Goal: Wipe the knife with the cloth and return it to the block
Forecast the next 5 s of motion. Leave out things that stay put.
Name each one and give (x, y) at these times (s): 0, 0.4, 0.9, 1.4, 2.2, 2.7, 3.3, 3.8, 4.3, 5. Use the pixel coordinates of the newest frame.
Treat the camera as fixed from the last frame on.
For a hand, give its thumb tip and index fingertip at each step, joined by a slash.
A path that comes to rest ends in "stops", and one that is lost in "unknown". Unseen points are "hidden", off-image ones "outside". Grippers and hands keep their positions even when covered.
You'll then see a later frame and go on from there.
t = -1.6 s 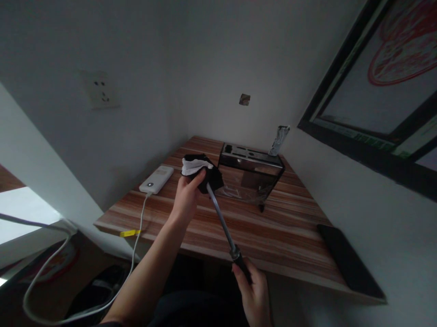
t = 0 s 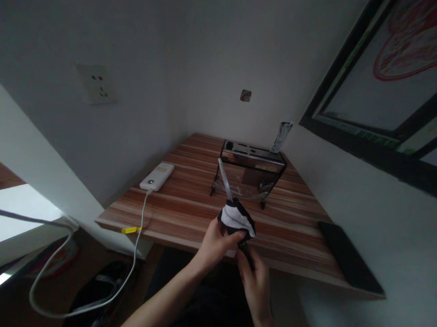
black-handled steel knife-sharpening rod: (235, 215) (233, 216) (230, 223) (227, 222) (224, 223) (224, 227) (231, 225) (234, 218) (233, 218) (227, 222)
black and white cloth: (237, 220) (235, 221) (227, 212) (216, 189) (201, 167) (201, 173) (225, 201) (236, 223) (234, 223) (215, 190)
left hand: (248, 234)/(243, 220) (245, 233)/(240, 221) (239, 221)/(235, 212) (225, 196)/(222, 188) (208, 170)/(205, 164) (207, 177)/(206, 175) (233, 209)/(230, 200) (247, 236)/(242, 221) (245, 235)/(240, 222) (225, 197)/(222, 187)
right hand: (239, 251)/(235, 248) (237, 252)/(233, 249) (235, 254)/(231, 249) (235, 258)/(231, 251) (234, 263)/(229, 263) (234, 264)/(230, 264) (236, 258)/(231, 256) (238, 254)/(233, 249) (237, 255)/(232, 252) (234, 259)/(230, 254)

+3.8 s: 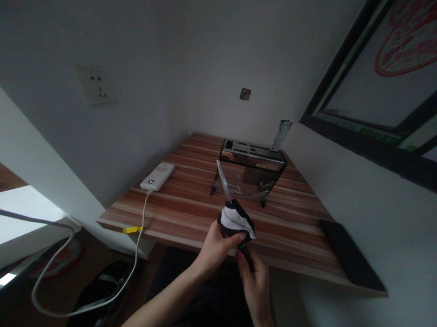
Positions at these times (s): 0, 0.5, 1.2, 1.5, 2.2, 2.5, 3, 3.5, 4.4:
black-handled steel knife-sharpening rod: (235, 217) (233, 217) (227, 221) (226, 220) (226, 224) (227, 224) (234, 225) (238, 212) (235, 217)
black and white cloth: (237, 222) (235, 222) (215, 189) (208, 176) (203, 170) (208, 178) (229, 203) (241, 220) (239, 220)
left hand: (248, 235)/(243, 220) (246, 234)/(240, 221) (225, 196)/(222, 186) (217, 183)/(213, 176) (210, 173)/(208, 170) (215, 183)/(213, 179) (238, 213)/(236, 204) (248, 231)/(243, 217) (242, 227)/(237, 210)
right hand: (239, 252)/(234, 247) (238, 254)/(233, 251) (235, 257)/(231, 253) (235, 260)/(231, 258) (237, 266)/(234, 264) (236, 264)/(232, 264) (238, 258)/(233, 257) (241, 251)/(236, 246) (238, 256)/(234, 254)

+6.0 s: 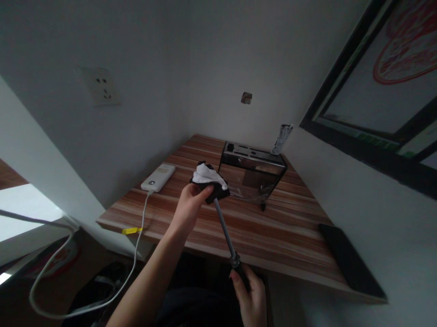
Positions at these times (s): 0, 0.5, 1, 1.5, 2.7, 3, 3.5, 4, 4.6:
black-handled steel knife-sharpening rod: (225, 231) (234, 231) (236, 218) hidden (220, 227) (218, 228) (220, 230) (229, 231) (236, 218)
black and white cloth: (210, 181) (230, 210) (240, 226) (240, 227) (203, 177) (198, 175) (206, 185) (224, 208) (240, 227)
left hand: (214, 186)/(214, 182) (235, 219)/(232, 208) (242, 239)/(238, 218) (242, 238)/(239, 219) (208, 182)/(206, 176) (202, 178)/(202, 174) (208, 189)/(208, 184) (229, 214)/(227, 205) (242, 239)/(240, 219)
right hand: (232, 274)/(231, 265) (236, 264)/(232, 262) (237, 256)/(233, 254) unknown

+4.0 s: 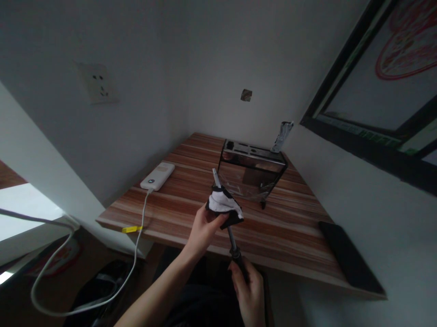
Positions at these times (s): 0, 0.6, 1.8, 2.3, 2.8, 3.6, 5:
black-handled steel knife-sharpening rod: (229, 229) (236, 216) (223, 222) (221, 224) (228, 225) hidden (219, 222)
black and white cloth: (224, 206) (240, 225) (210, 180) (203, 173) (220, 197) (237, 224) (203, 180)
left hand: (229, 212)/(227, 203) (242, 237)/(240, 217) (214, 186)/(213, 180) (206, 178)/(205, 177) (225, 206)/(223, 199) (241, 236)/(238, 218) (209, 187)/(206, 180)
right hand: (232, 265)/(230, 262) (238, 254)/(235, 249) (230, 266)/(229, 261) (230, 270)/(228, 261) (232, 260)/(228, 258) unknown

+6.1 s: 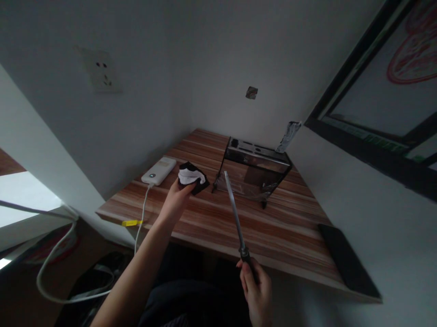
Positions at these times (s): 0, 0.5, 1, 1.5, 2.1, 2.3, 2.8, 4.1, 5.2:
black-handled steel knife-sharpening rod: (237, 223) (250, 208) (323, 128) (312, 105) (306, 99) (303, 99) (299, 98) (265, 138) (258, 149)
black and white cloth: (193, 177) (214, 203) (226, 208) (237, 222) (233, 222) stops
left hand: (197, 181)/(194, 173) (216, 208)/(214, 196) (223, 218)/(220, 194) (236, 220)/(238, 200) (228, 198)/(235, 198) (219, 181)/(223, 181) (217, 178)/(218, 173) stops
right hand: (242, 263)/(236, 266) (253, 249)/(249, 246) (348, 166)/(346, 162) (366, 91)/(361, 89) (355, 59)/(348, 54) (346, 56)/(341, 55) (334, 62)/(330, 61) (274, 115)/(275, 119) (260, 138)/(261, 140)

